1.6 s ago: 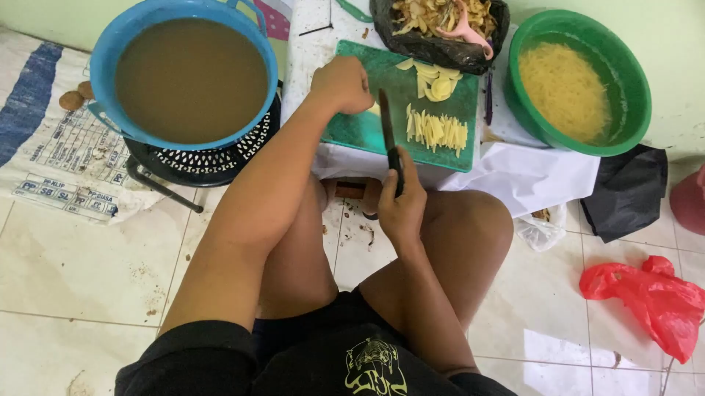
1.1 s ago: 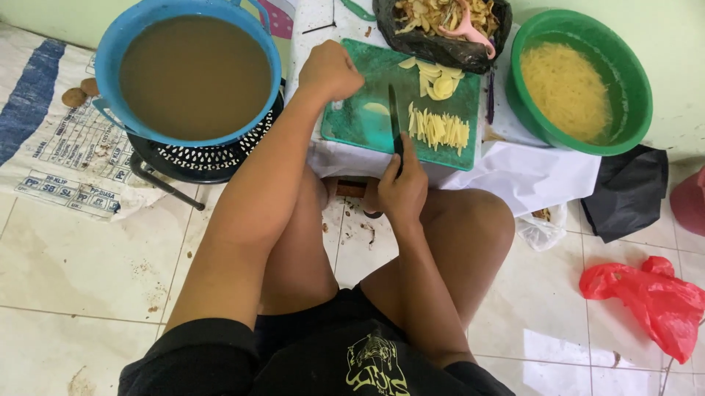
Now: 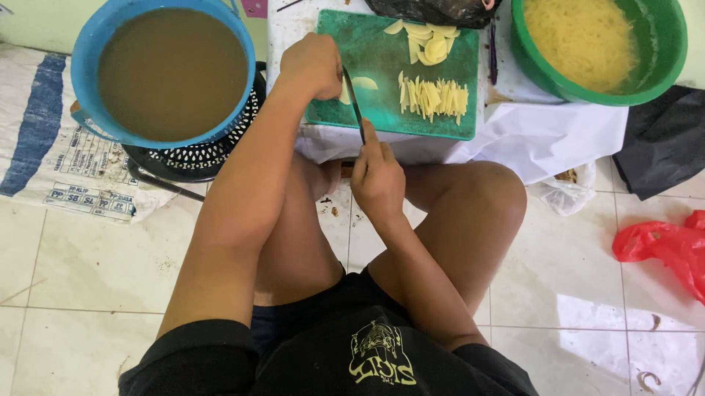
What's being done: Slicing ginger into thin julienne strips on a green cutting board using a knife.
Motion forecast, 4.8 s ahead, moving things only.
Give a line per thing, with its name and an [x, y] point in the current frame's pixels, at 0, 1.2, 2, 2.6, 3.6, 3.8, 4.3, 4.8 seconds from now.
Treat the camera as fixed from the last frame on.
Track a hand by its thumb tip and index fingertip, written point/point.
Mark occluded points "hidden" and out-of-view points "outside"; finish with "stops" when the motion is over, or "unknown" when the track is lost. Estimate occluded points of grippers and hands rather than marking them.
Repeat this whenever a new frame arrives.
right hand: [365, 153]/[367, 120] [359, 157]/[364, 120] [355, 151]/[360, 114] [352, 157]/[358, 121] [350, 156]/[357, 118] [353, 150]/[359, 113] [350, 157]/[356, 121] [356, 155]/[365, 117]

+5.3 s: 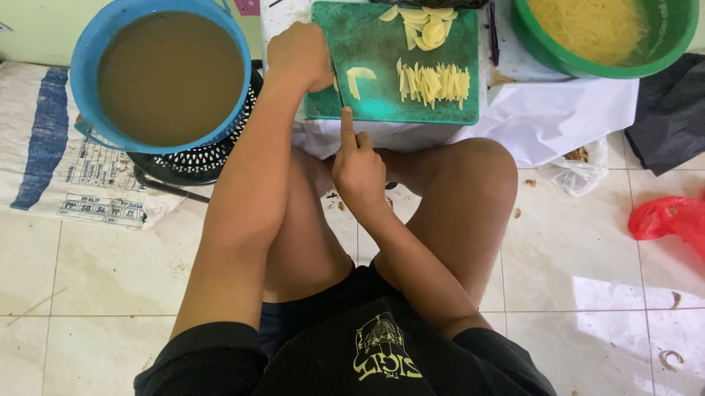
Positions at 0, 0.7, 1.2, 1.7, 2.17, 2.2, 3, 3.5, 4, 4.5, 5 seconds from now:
black-handled knife: [343, 103] [344, 107] [342, 103] [360, 105] [356, 113] [356, 113] [354, 109] [395, 100] [384, 103] [374, 103] [385, 100]
thin ginger slice: [361, 73] [361, 73] [361, 73] [361, 73] [366, 76] [365, 76] [374, 46] [355, 75] [365, 86] stops
small bunch of ginger strips: [354, 87] [354, 87] [354, 87] [354, 87] [354, 87] [354, 87] [354, 87] [396, 81] stops
left hand: [308, 68]/[310, 63] [300, 55]/[303, 55] [299, 68]/[302, 62] [308, 71]/[308, 66] [351, 73]/[352, 61] [353, 76]/[354, 63] [359, 50]/[356, 51] [344, 73]/[343, 75] [348, 78]/[341, 76] [342, 80]/[350, 83] [342, 81]/[349, 83]
right hand: [346, 149]/[350, 111] [350, 151]/[353, 114] [348, 145]/[351, 109] [366, 145]/[366, 111] [371, 154]/[362, 120] [371, 155]/[361, 120] [362, 149]/[361, 114] [399, 140]/[404, 106] [388, 145]/[392, 109] [380, 147]/[381, 113] [385, 142]/[391, 107]

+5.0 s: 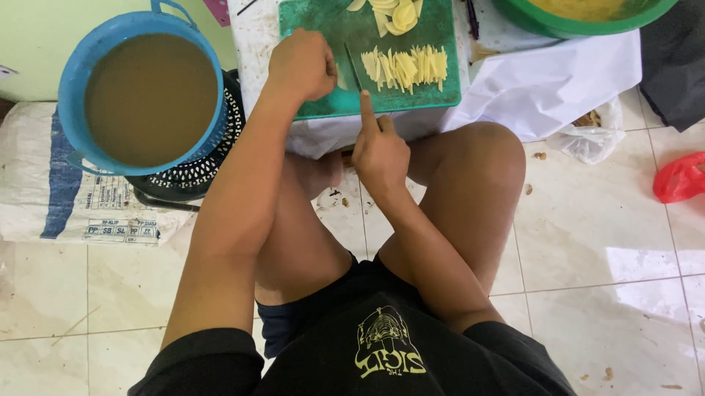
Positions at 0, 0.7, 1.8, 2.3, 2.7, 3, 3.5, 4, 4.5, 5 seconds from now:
black-handled knife: [360, 88] [348, 94] [343, 87] [344, 95] [339, 90] [349, 90] [354, 91] [459, 81] [490, 94] [478, 96]
left hand: [318, 74]/[325, 76] [320, 77]/[329, 74] [317, 79]/[321, 80] [306, 75]/[317, 74] [313, 77]/[322, 73] [312, 75]/[321, 76] [301, 53]/[300, 50] [370, 43]/[364, 32] [391, 35]/[385, 25] [359, 28]/[367, 25]
right hand: [367, 132]/[367, 95] [356, 138]/[354, 99] [351, 130]/[349, 90] [354, 139]/[351, 101] [350, 134]/[347, 94] [356, 130]/[357, 93] [366, 130]/[363, 95] [459, 119]/[475, 86] [495, 139]/[500, 101] [485, 140]/[487, 102]

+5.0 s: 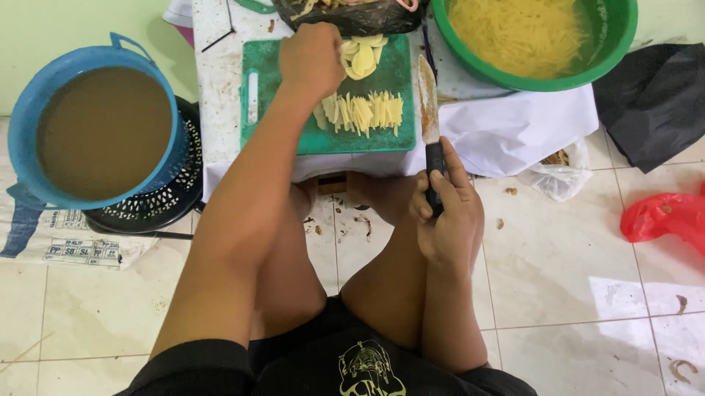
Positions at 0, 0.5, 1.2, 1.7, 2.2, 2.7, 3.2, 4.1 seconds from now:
black-handled knife: [432, 134] [336, 124] [314, 126] [318, 127] [318, 126] [314, 118] [314, 127] [313, 128]
left hand: [327, 62]/[334, 59] [284, 95]/[285, 87] [295, 110]/[299, 107] [296, 109]/[302, 108] [297, 111]/[301, 108] [296, 111]/[299, 110] stops
right hand: [438, 177]/[442, 139] [349, 163]/[353, 128] [325, 170]/[321, 134] [329, 168]/[324, 134] [324, 172]/[324, 135] [322, 161]/[321, 122] [323, 172]/[320, 133] [322, 171]/[320, 134]

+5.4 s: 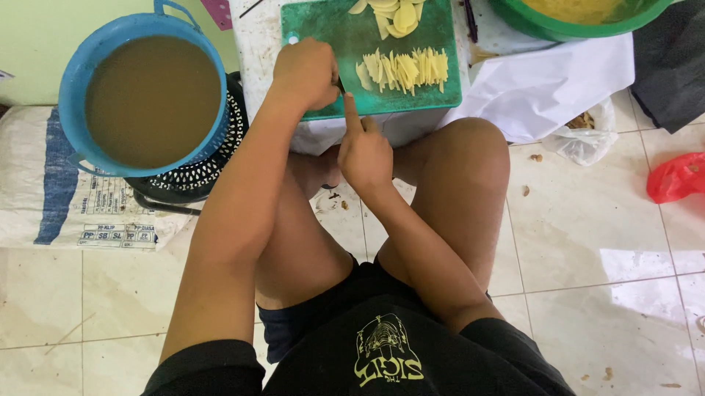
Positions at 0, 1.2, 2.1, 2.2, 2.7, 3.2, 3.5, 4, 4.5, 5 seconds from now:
black-handled knife: [345, 93] [342, 94] [416, 58] [416, 66] [412, 74] [410, 75] [405, 66] [403, 68] [407, 70] [412, 79]
left hand: [319, 88]/[325, 87] [298, 81]/[307, 80] [380, 75]/[394, 54] [384, 77]/[398, 60] [383, 75]/[397, 76] [389, 77]/[403, 59] [361, 56]/[381, 26] [363, 64]/[375, 53] [357, 66]/[372, 54] [352, 66]/[364, 55]
right hand: [351, 135]/[352, 96] [355, 126]/[351, 92] [440, 87]/[416, 66] [438, 94]/[413, 74] [433, 100]/[401, 80] [431, 104]/[400, 84] [434, 106]/[409, 75] [431, 106]/[406, 79] [432, 109]/[410, 79] [439, 117]/[418, 88]

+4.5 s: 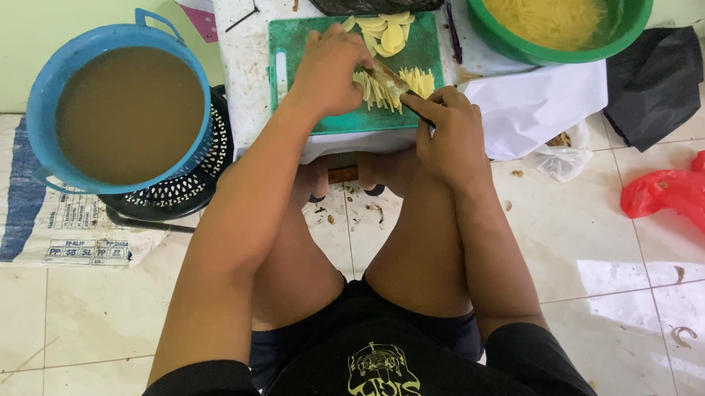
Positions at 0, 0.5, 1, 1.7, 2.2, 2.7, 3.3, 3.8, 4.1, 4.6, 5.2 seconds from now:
black-handled knife: [400, 89] [405, 98] [460, 78] [454, 78] [441, 78] [429, 85] [429, 85] [424, 86] [424, 86] [382, 117] [354, 128]
thin ginger slice: hidden hidden hidden hidden [393, 26] [385, 43] [377, 46] [378, 47] [375, 44] [344, 13] [351, 15]
left hand: [349, 83]/[364, 72] [344, 82]/[356, 72] [378, 52]/[375, 35] [389, 29]/[383, 27] [381, 32]/[386, 32] [363, 48]/[374, 51] [351, 55]/[362, 54] [349, 60]/[364, 65] [350, 54]/[361, 55] [330, 23]/[330, 27] [341, 23]/[336, 32]
right hand: [423, 127]/[403, 98] [431, 135]/[410, 106] [469, 118]/[471, 77] [469, 114]/[468, 79] [459, 115]/[458, 82] [452, 115]/[447, 84] [455, 116]/[448, 85] [450, 116]/[443, 85] [451, 118]/[444, 87] [399, 158]/[396, 119] [367, 175]/[357, 137]

